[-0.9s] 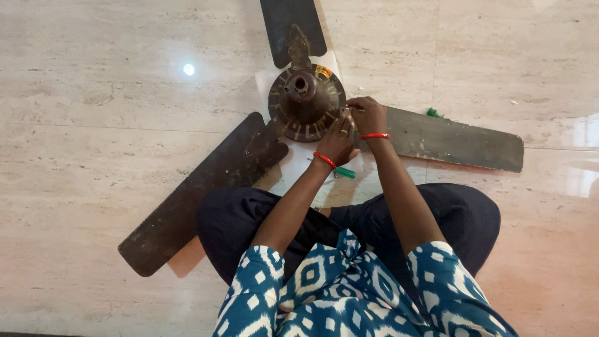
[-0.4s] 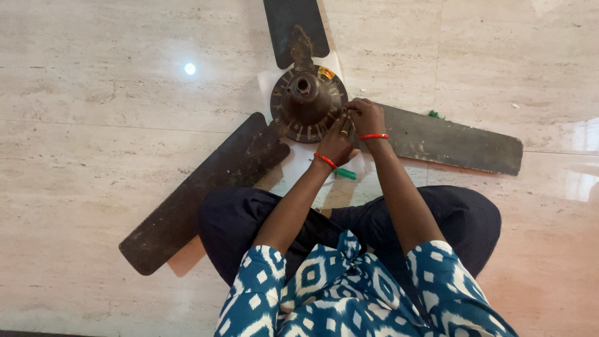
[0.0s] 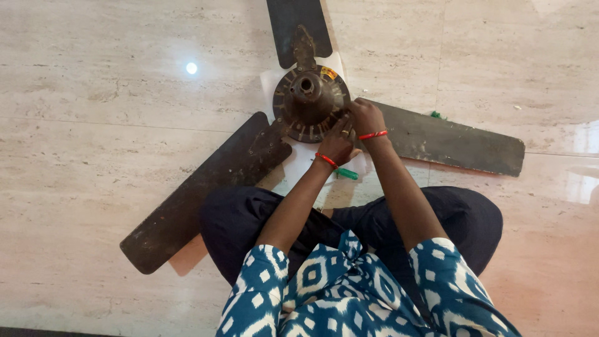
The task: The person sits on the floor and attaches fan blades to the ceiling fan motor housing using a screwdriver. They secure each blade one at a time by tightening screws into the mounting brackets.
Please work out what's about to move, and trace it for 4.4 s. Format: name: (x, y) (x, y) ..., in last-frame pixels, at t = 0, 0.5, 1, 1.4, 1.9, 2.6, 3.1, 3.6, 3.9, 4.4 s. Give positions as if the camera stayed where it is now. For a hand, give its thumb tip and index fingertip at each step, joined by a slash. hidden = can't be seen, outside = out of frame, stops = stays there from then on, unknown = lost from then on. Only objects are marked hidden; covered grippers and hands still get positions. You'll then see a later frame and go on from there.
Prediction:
green-handled screwdriver: (344, 172) (344, 172) (344, 172) (344, 172) (337, 169) (364, 116) (360, 118) (351, 112) hidden hidden
left hand: (360, 153)/(352, 125) (358, 154)/(352, 122) (339, 123)/(335, 122) (333, 134)/(335, 120) (333, 134)/(339, 115) stops
right hand: (348, 111)/(346, 106) (348, 108)/(347, 107) (339, 110)/(348, 109) (347, 142)/(353, 141) (344, 172)/(341, 165) (365, 116)/(370, 107) (366, 122)/(361, 114) (355, 110)/(354, 107) (341, 104)/(360, 100) (348, 91)/(348, 90)

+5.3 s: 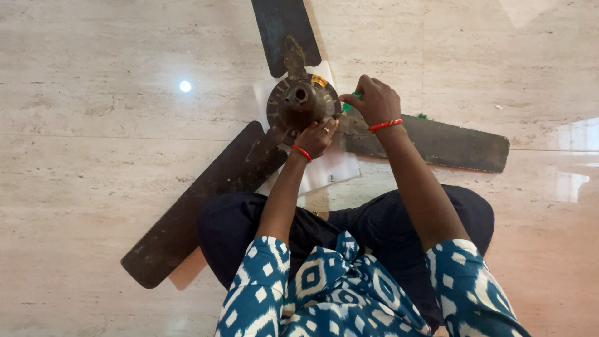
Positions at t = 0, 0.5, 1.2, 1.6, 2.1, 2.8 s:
right hand: (339, 98)/(362, 96) (332, 93)/(353, 102) (345, 101)/(357, 97) (333, 97)/(351, 104) (350, 108)/(353, 98) (341, 101)/(357, 109)

